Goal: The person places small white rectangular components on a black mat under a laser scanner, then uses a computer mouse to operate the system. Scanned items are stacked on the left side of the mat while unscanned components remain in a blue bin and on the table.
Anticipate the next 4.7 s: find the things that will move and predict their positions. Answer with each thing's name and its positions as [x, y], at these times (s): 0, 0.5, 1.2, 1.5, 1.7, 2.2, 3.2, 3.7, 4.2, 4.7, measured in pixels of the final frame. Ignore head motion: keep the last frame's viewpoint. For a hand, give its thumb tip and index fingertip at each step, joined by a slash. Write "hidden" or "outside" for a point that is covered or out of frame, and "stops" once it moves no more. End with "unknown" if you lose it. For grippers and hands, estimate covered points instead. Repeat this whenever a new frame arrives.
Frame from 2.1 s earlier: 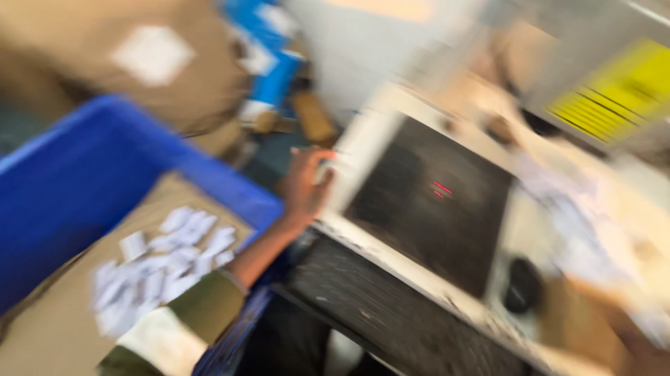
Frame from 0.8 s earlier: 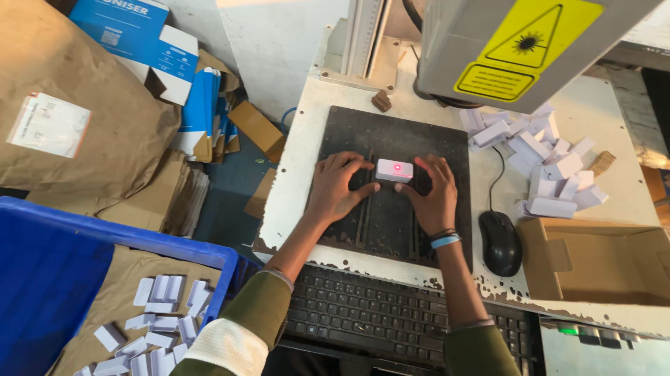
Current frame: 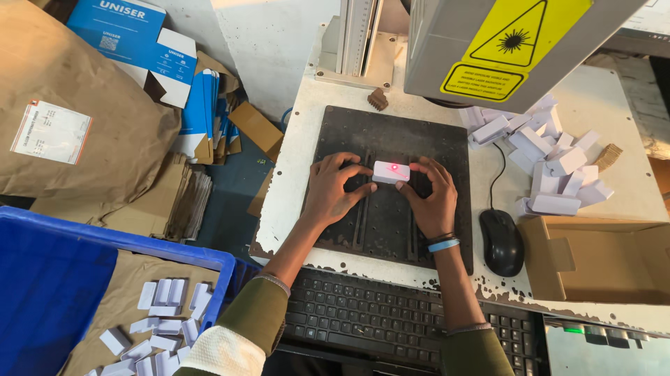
left hand: [375, 190]/[369, 176] [375, 190]/[369, 175] [375, 189]/[369, 175] [375, 190]/[370, 175] [377, 189]/[370, 175] [341, 153]/[337, 150] [329, 161]/[338, 164] [330, 158]/[341, 163] [327, 152]/[337, 155] [322, 155]/[332, 166]
right hand: [399, 186]/[414, 167] [399, 185]/[413, 166] [399, 184]/[413, 166] [399, 183]/[414, 165] [400, 184]/[415, 167] [448, 304]/[453, 301] [448, 255]/[450, 247] [436, 227]/[438, 221] stops

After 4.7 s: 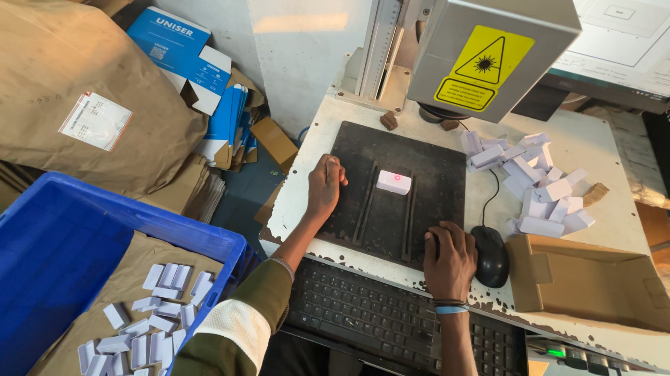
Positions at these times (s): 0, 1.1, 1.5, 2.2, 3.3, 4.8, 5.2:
left hand: [334, 160]/[342, 171] [337, 171]/[345, 177] [335, 179]/[345, 186] [332, 182]/[345, 187] [334, 181]/[348, 186] stops
right hand: [429, 235]/[433, 231] [428, 236]/[433, 231] [429, 236]/[433, 230] [427, 239]/[431, 233] outside [477, 249]/[498, 239] [475, 251]/[516, 234]

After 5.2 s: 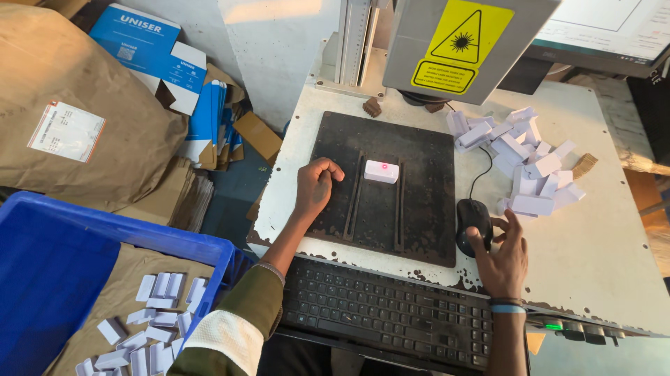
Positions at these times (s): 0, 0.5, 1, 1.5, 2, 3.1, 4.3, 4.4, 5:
left hand: [325, 171]/[338, 176] [325, 171]/[337, 176] [325, 172]/[338, 177] [329, 168]/[338, 177] [328, 168]/[339, 176] [340, 161]/[337, 161] stops
right hand: [467, 231]/[508, 210] [463, 233]/[499, 214] stops

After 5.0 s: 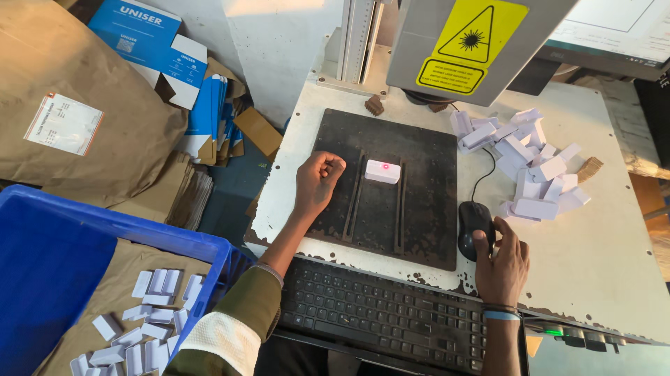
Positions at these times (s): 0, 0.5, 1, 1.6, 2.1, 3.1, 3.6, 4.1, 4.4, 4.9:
white rectangular plastic shell: [383, 171] [383, 171] [383, 171] [382, 172] [325, 134] [335, 146] stops
white rectangular plastic shell: [536, 209] [531, 206] [524, 211] [542, 218] [548, 214] [383, 173] stops
left hand: [343, 163]/[341, 164] [345, 163]/[342, 163] [350, 166]/[346, 158] [379, 185]/[364, 139] [340, 149]/[319, 135] [369, 181]/[369, 156] [368, 184]/[368, 164] [366, 181]/[366, 164] [367, 182]/[367, 166] [354, 165]/[349, 138]
right hand: [475, 234]/[497, 220] [523, 225]/[531, 200] [510, 223]/[530, 208] [540, 213]/[543, 212] [538, 229]/[546, 213] [385, 185]/[403, 161] [387, 184]/[401, 159] [386, 185]/[401, 159] [387, 186]/[401, 162] [401, 197]/[419, 180]

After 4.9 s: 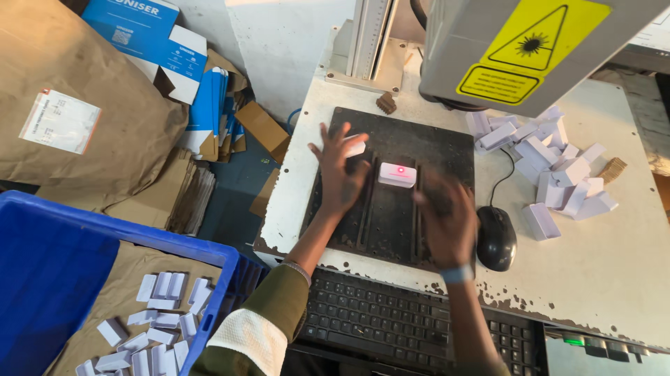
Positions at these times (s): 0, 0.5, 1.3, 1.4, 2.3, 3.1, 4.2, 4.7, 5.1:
white rectangular plastic shell: [352, 146] [347, 147] [346, 146] [347, 147] [346, 148] [352, 142] [363, 134] stops
white rectangular plastic shell: [542, 221] [542, 221] [542, 221] [542, 221] [533, 220] [531, 222] [528, 223] [537, 225] [553, 228]
left hand: [367, 165]/[362, 137] [336, 154]/[338, 134] [340, 150]/[337, 136] [341, 150]/[337, 136] [336, 159]/[337, 138] [332, 156]/[324, 136] [340, 160]/[349, 159] [335, 158]/[343, 157] [333, 153]/[341, 155]
right hand: [417, 200]/[436, 182] [420, 352]/[436, 338] [508, 288]/[514, 281] [540, 237]/[550, 232] [521, 229]/[537, 217] [520, 230]/[534, 219] [519, 231]/[532, 220] [527, 233]/[546, 216] [534, 233]/[564, 215]

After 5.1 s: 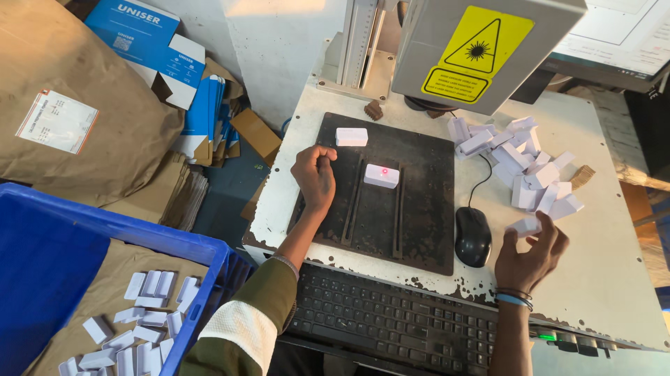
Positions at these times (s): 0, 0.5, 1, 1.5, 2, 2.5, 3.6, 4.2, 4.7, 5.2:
white rectangular plastic shell: [527, 226] [513, 221] [491, 248] [491, 229] [488, 227] [482, 227] [464, 227] stops
black wired computer mouse: [472, 236] [472, 236] [470, 234] [472, 204] [472, 202] [472, 202] [472, 190] stops
left hand: [323, 154]/[330, 156] [323, 152]/[330, 153] [321, 153]/[331, 154] [322, 153]/[331, 154] [323, 152]/[331, 154] [325, 153]/[320, 139] [325, 154]/[326, 142] [325, 156]/[330, 146] [325, 155]/[332, 157] [322, 150]/[330, 152]
right hand: [511, 232]/[537, 215] [503, 227]/[522, 234] [506, 249]/[507, 236] [496, 234]/[504, 223] [494, 235]/[504, 223] [479, 235]/[496, 222] [464, 237]/[476, 216] stops

